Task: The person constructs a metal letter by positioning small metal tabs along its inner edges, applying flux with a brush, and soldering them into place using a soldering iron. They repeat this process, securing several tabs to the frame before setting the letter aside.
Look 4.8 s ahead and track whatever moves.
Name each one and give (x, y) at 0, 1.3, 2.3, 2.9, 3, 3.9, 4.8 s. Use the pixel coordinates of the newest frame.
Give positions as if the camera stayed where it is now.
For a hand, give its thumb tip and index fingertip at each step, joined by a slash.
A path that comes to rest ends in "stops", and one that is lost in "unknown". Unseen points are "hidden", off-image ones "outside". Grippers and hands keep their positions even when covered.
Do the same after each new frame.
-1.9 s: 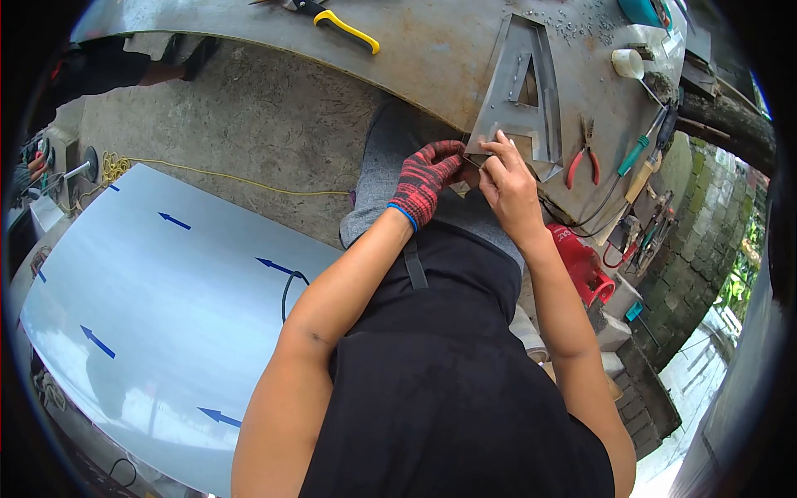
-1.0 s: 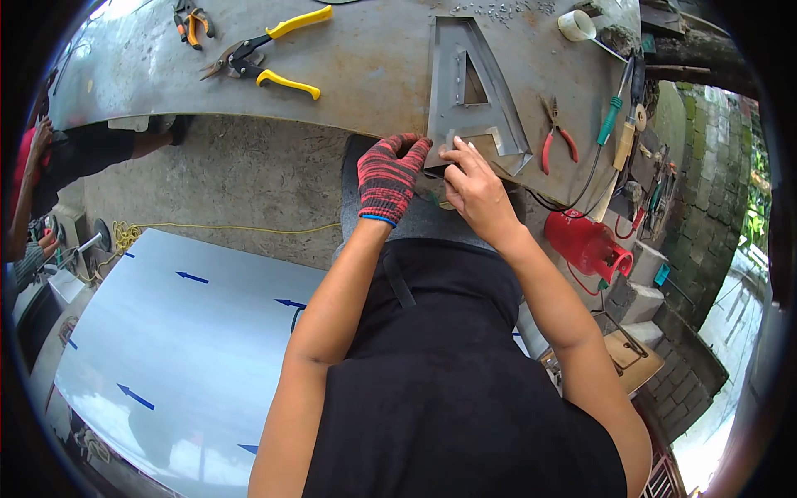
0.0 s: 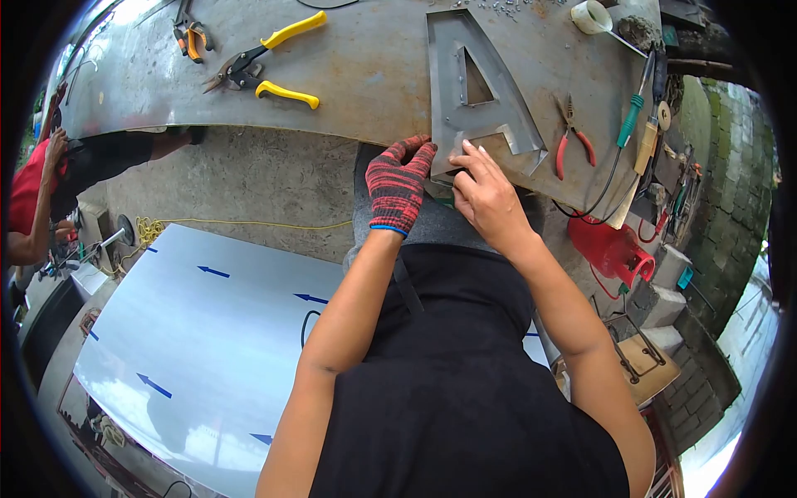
small white flux brush: (625, 44) (625, 44) (625, 44) (615, 34) (623, 34) (502, 143) (507, 140)
right hand: (462, 189)/(465, 185) (461, 188)/(462, 181) (585, 88)/(590, 75) (623, 34)/(619, 37) (628, 32)/(625, 34) (513, 143)/(515, 138) (524, 140)/(525, 136)

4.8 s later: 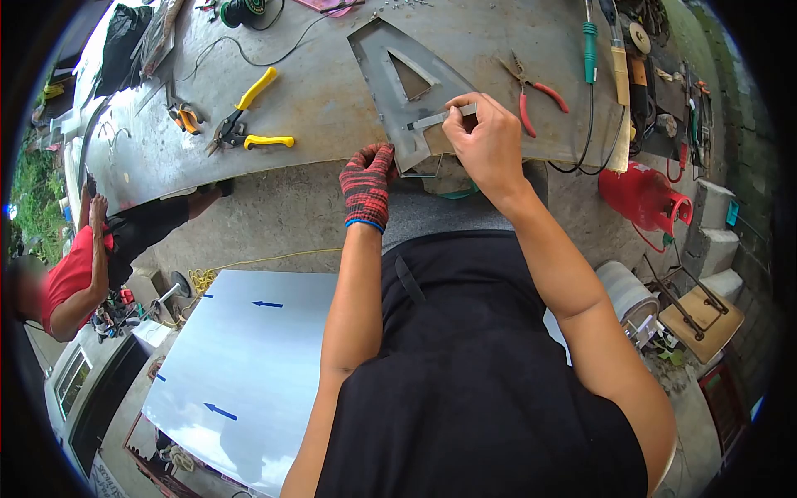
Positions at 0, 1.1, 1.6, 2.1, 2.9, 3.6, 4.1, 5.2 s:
wooden-handled soldering iron: (618, 41) (618, 41) (618, 41) (616, 40) (499, 190) (483, 198) stops
small white flux brush: (440, 118) (477, 68) outside outside stops
right hand: (454, 112)/(455, 107) (489, 68)/(491, 66) outside (608, 64)/(616, 67) (537, 238)/(542, 204) (519, 242)/(520, 204) stops

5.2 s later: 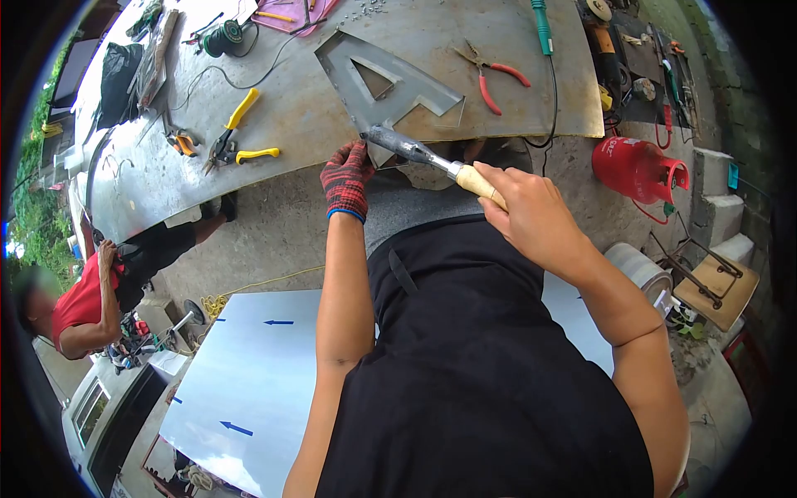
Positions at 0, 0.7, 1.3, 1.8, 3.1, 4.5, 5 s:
wooden-handled soldering iron: (442, 163) (495, 96) (576, 9) (566, 10) (566, 10) (555, 7) (555, 7)
left hand: (358, 140)/(358, 141) (359, 141)/(358, 144) (356, 141)/(357, 144) (359, 142)/(359, 144) (360, 142)/(359, 145) (366, 172)/(372, 165) (357, 170)/(362, 161)
right hand: (487, 203)/(482, 165) (541, 158)/(538, 122) (576, 34)/(586, 29) (563, 32)/(574, 27) (562, 36)/(577, 25) (389, 171)/(386, 160) (378, 163)/(373, 157)

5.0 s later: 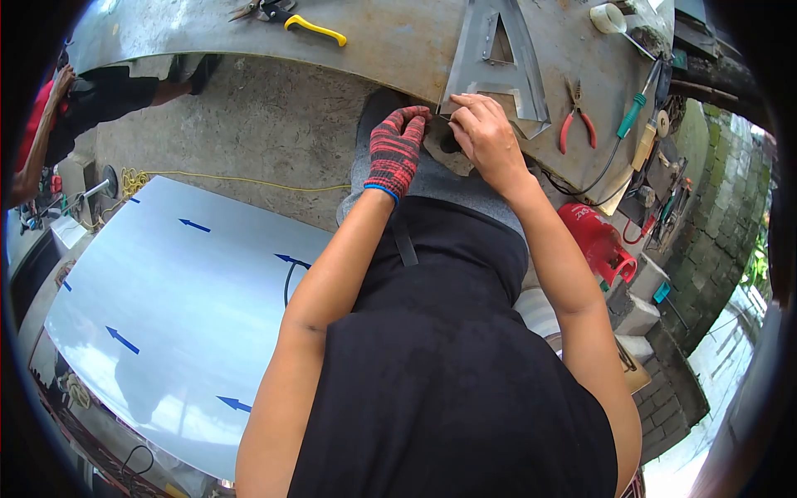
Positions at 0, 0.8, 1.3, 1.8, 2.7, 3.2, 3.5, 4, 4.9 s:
left hand: (420, 116)/(427, 110) (412, 87)/(410, 80) (447, 90)/(430, 88) (450, 93)/(430, 85) (450, 92)/(429, 87) (377, 104)/(379, 102) (375, 114)/(379, 111) (377, 115)/(379, 114) (431, 92)/(426, 86)
right hand: (456, 126)/(458, 118) (454, 126)/(458, 120) (453, 118)/(457, 111) (459, 120)/(458, 110) (465, 107)/(460, 103) (459, 111)/(459, 105) (459, 110)/(459, 105) (460, 110)/(462, 106) (466, 112)/(466, 107)

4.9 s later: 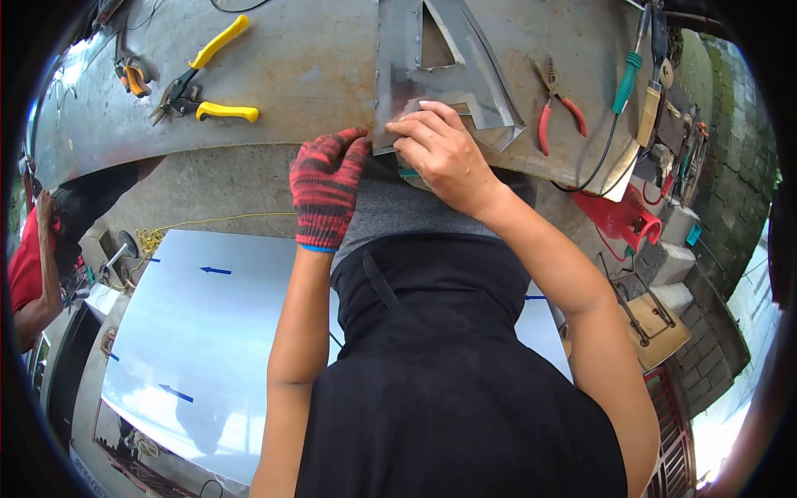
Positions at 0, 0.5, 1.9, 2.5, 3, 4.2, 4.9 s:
left hand: (360, 143)/(355, 134) (371, 135)/(362, 131) (326, 143)/(317, 136) (349, 142)/(326, 132) (371, 144)/(344, 123) (367, 143)/(337, 121) unknown
right hand: (407, 153)/(405, 146) (406, 149)/(399, 140) (397, 149)/(394, 146) (397, 151)/(394, 147) (400, 148)/(401, 146) (536, 27)/(532, 13) outside

